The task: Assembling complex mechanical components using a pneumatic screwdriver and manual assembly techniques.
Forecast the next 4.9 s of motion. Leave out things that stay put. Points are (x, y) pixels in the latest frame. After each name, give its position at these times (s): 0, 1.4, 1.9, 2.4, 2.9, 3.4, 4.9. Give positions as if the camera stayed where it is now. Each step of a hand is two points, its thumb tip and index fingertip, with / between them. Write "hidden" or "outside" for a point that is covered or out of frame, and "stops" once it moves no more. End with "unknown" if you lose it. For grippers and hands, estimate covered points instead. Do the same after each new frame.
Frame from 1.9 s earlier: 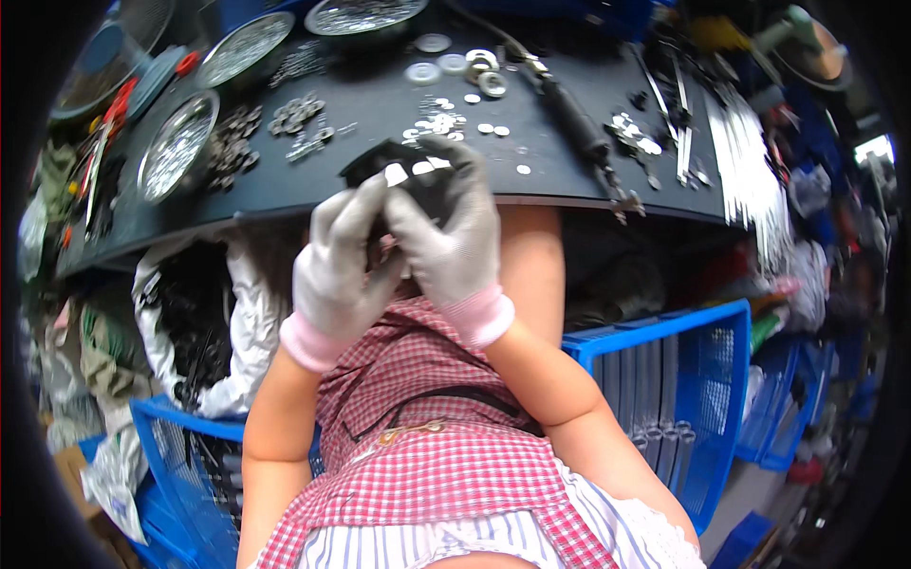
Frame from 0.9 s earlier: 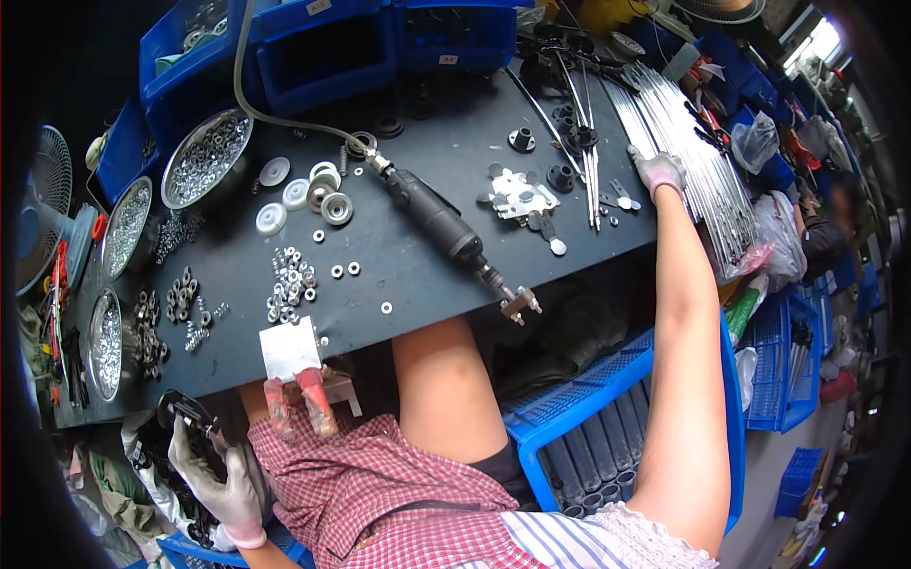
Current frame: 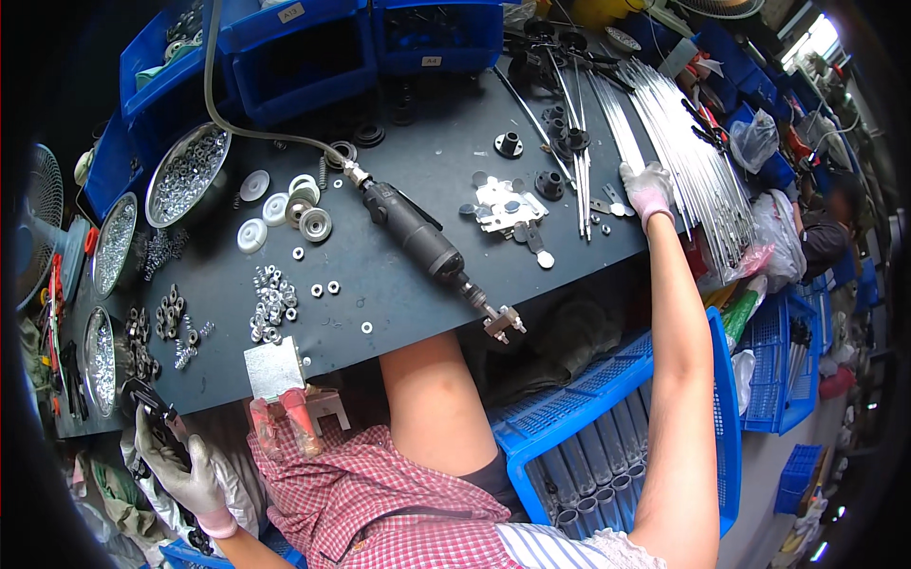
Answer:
black caulking gun handle: (157, 415) (166, 412) (191, 435) (181, 512) (218, 507) (233, 509) (213, 490)
long steel rod: hidden hidden (678, 294) (338, 409) (312, 464) (317, 462) (282, 472)
small bunch of steel rods: (622, 135) (625, 191) stops
left hand: (185, 442)/(140, 410) (198, 439)/(151, 406) (223, 466)/(175, 427) (184, 549)/(170, 484) (187, 513)/(206, 481) (203, 530)/(220, 475) (176, 495)/(200, 477)
right hand: (621, 166)/(654, 169) (634, 204)/(656, 210) (690, 259)/(667, 251) (366, 406)/(309, 400) (324, 477)/(283, 435) (317, 485)/(305, 426) (422, 435)/(416, 384)

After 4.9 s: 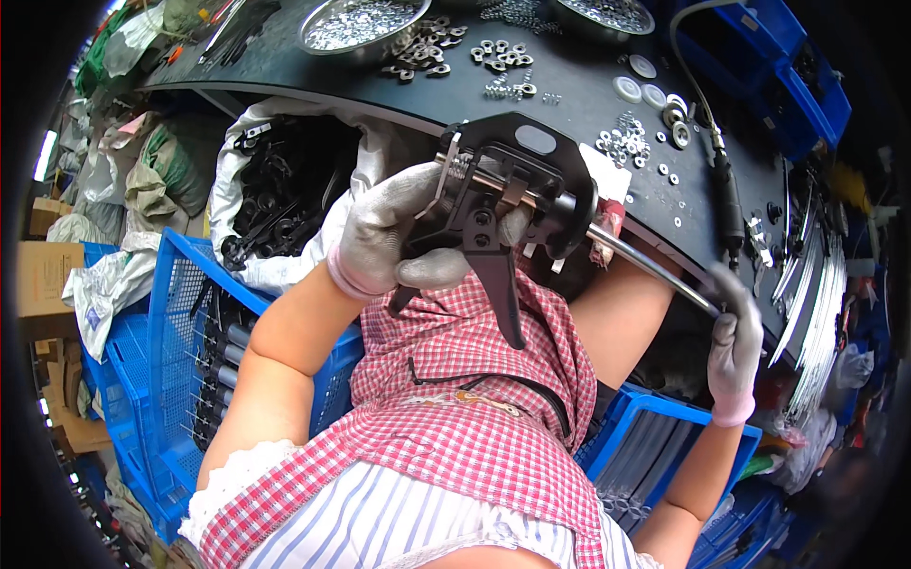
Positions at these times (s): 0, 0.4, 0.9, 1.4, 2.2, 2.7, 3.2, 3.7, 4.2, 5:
black caulking gun handle: (501, 196) (509, 211) (575, 288) (593, 295) (776, 550) (692, 313) (563, 228) (535, 247) (560, 274) (566, 248)
long steel rod: (619, 246) (615, 251) (464, 210) (435, 219) (698, 329) (622, 280) (575, 197) (534, 216) (550, 219) (572, 225)
left hand: (414, 160)/(496, 173) (439, 177)/(516, 204) (544, 265)/(573, 298) (555, 268)/(603, 295) (770, 509)/(780, 528) (496, 275)/(493, 253) (567, 249)/(573, 195) (607, 247)/(591, 195) (608, 261)/(597, 224) (538, 39)/(524, 22)
right hand: (721, 307)/(714, 279) (697, 318)/(700, 294) (632, 329)/(626, 309) (638, 304)/(638, 294) (755, 461)/(757, 437) (742, 261)/(739, 288) (588, 205)/(604, 212) (636, 355)/(632, 350) (600, 294)/(596, 284) (661, 371)/(674, 356)

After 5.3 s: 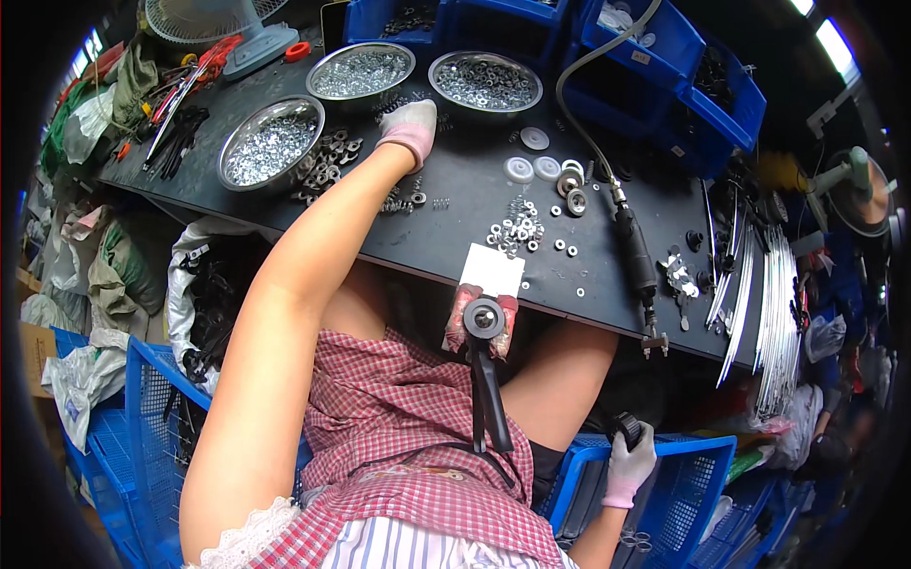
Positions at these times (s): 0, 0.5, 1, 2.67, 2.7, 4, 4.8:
black caulking gun handle: (483, 339) (483, 339) (483, 339) (454, 357) (455, 356) (488, 351) (488, 356)
black ribbed cap: (626, 428) (604, 416) (598, 413) (507, 359) (507, 359) (598, 297) (569, 350)
left hand: (423, 131)/(419, 120) (426, 131)/(414, 121) (421, 114)/(416, 107) (478, 324)/(480, 315) (479, 326)/(479, 315) (505, 341)/(483, 299) (497, 356)/(490, 293)
right hand: (617, 436)/(629, 426) (600, 420)/(613, 408) (596, 416)/(610, 404) (496, 328)/(498, 308) (493, 327)/(495, 308) (577, 268)/(568, 251) (564, 333)/(556, 318)

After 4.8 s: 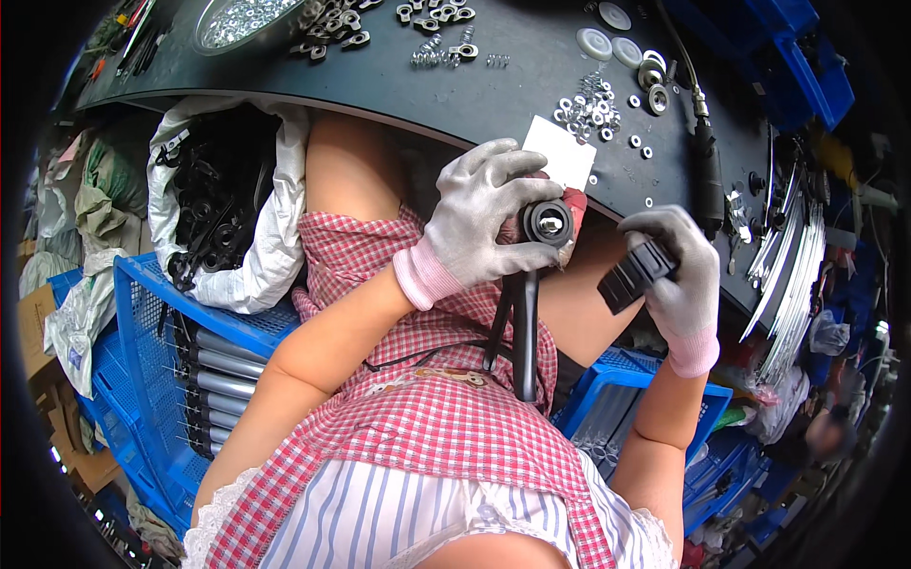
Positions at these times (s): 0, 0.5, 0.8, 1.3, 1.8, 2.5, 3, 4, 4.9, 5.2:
black caulking gun handle: (535, 259) (527, 257) (530, 262) (527, 290) (526, 289) (525, 287) (525, 286) (525, 277) (531, 273) (531, 273)
black ribbed cap: (635, 275) (601, 225) (555, 218) (541, 227) (541, 231) (560, 223) (562, 219) (553, 222) stops
black flanged bushing: (756, 182) (756, 182) (756, 182) (741, 137) (737, 107) (564, 224) (556, 218) stops
left hand: (546, 261)/(551, 183) (541, 256)/(534, 186) (546, 297)/(547, 139) (549, 261)/(541, 183) (547, 260)/(549, 188) (568, 253)/(568, 180) (572, 257)/(569, 177) (497, 244)/(499, 233) (470, 258)/(464, 222) (548, 298)/(530, 163)
right hand: (632, 253)/(627, 233) (606, 278)/(610, 261) (565, 264)/(565, 250) (734, 127)/(739, 122) (717, 109)/(726, 95) (589, 275)/(573, 237) (578, 276)/(565, 235) (486, 287)/(494, 254) (536, 327)/(541, 272) (697, 185)/(729, 178)

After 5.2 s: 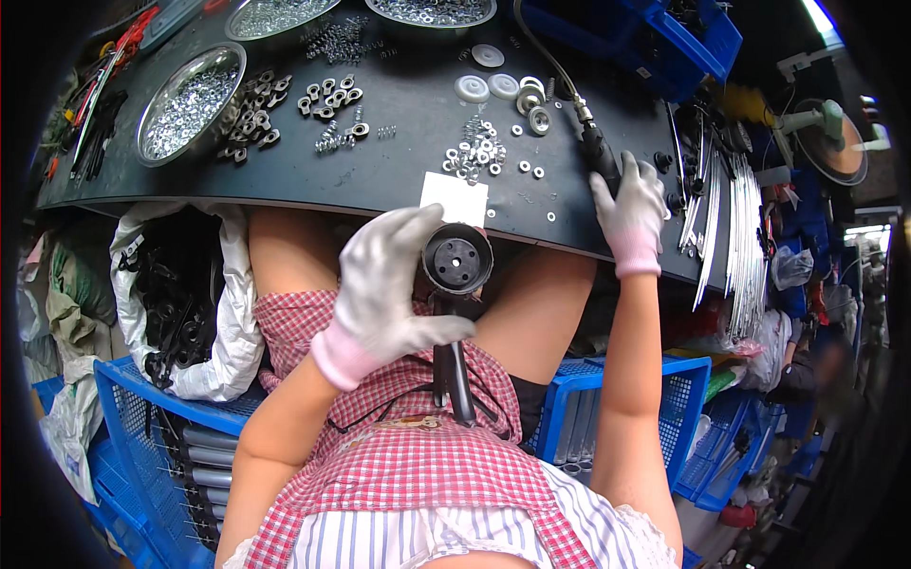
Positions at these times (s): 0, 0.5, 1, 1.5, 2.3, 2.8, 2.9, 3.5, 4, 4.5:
black caulking gun handle: (450, 306) (458, 327) (456, 337) (457, 342) (457, 327) (452, 332) (454, 331) (457, 327) (456, 315) (456, 305)
pneumatic screwdriver: (604, 164) (677, 201) (604, 192) (587, 187) (532, 188) (509, 216) (513, 200) (528, 202) (622, 144) (588, 167)
left hand: (470, 325)/(422, 215) (478, 291)/(457, 209) (482, 295)/(460, 218) (483, 298)/(459, 223) (491, 282)/(462, 217) (491, 283)/(458, 217) (489, 280)/(459, 219) (491, 279)/(455, 216) (476, 284)/(430, 219) (428, 253)/(427, 236)
right hand: (598, 183)/(628, 165) (693, 177)/(675, 149) (681, 196)/(657, 163) (653, 208)/(629, 137) (510, 206)/(492, 86) (493, 234)/(506, 170) (501, 228)/(496, 132) (498, 229)/(486, 121) (600, 148)/(636, 140) (554, 234)/(570, 208)

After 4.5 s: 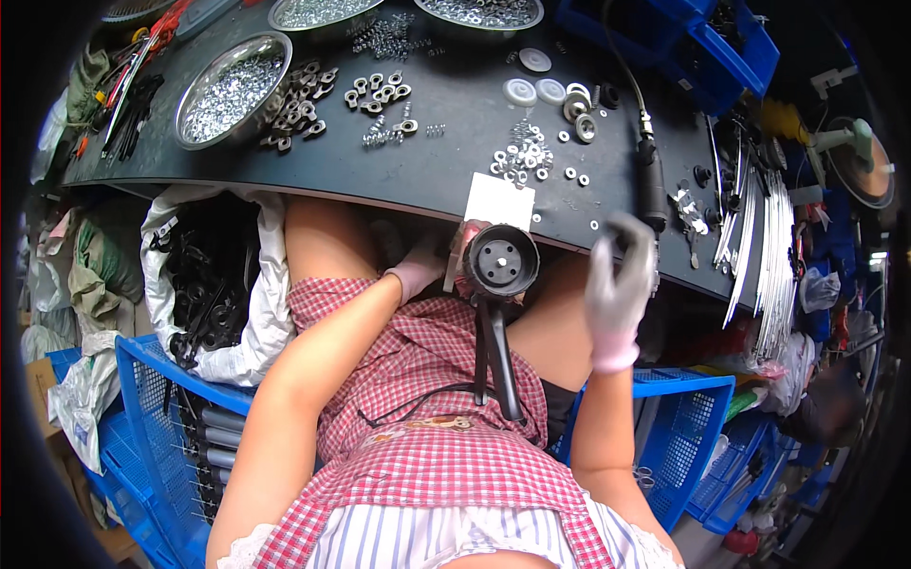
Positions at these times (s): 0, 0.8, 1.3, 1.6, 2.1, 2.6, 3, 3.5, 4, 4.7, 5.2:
black caulking gun handle: (490, 307) (497, 310) (494, 310) (497, 329) stops
long steel rod: (501, 262) (525, 251) (510, 253) stops
small steel nut: hidden hidden hidden (538, 171) (528, 248) (526, 247) (525, 246) (524, 245) (528, 244) stops
left hand: (466, 253)/(465, 237) (473, 286)/(472, 283) (427, 267)/(413, 266) (526, 276)/(518, 230) (531, 285)/(519, 222) (528, 289)/(513, 210) (528, 283)/(512, 209) (529, 282)/(511, 206) (528, 290)/(497, 186) (533, 281)/(502, 183) (533, 281)/(501, 182)
right hand: (594, 243)/(612, 217) (467, 302)/(470, 307) (557, 209)/(562, 203) (523, 177)/(542, 174) (532, 261)/(526, 232) (536, 256)/(521, 240) (533, 257)/(522, 242) (518, 267)/(529, 235) (567, 271)/(549, 220) (638, 275)/(544, 233) (639, 280)/(549, 217)

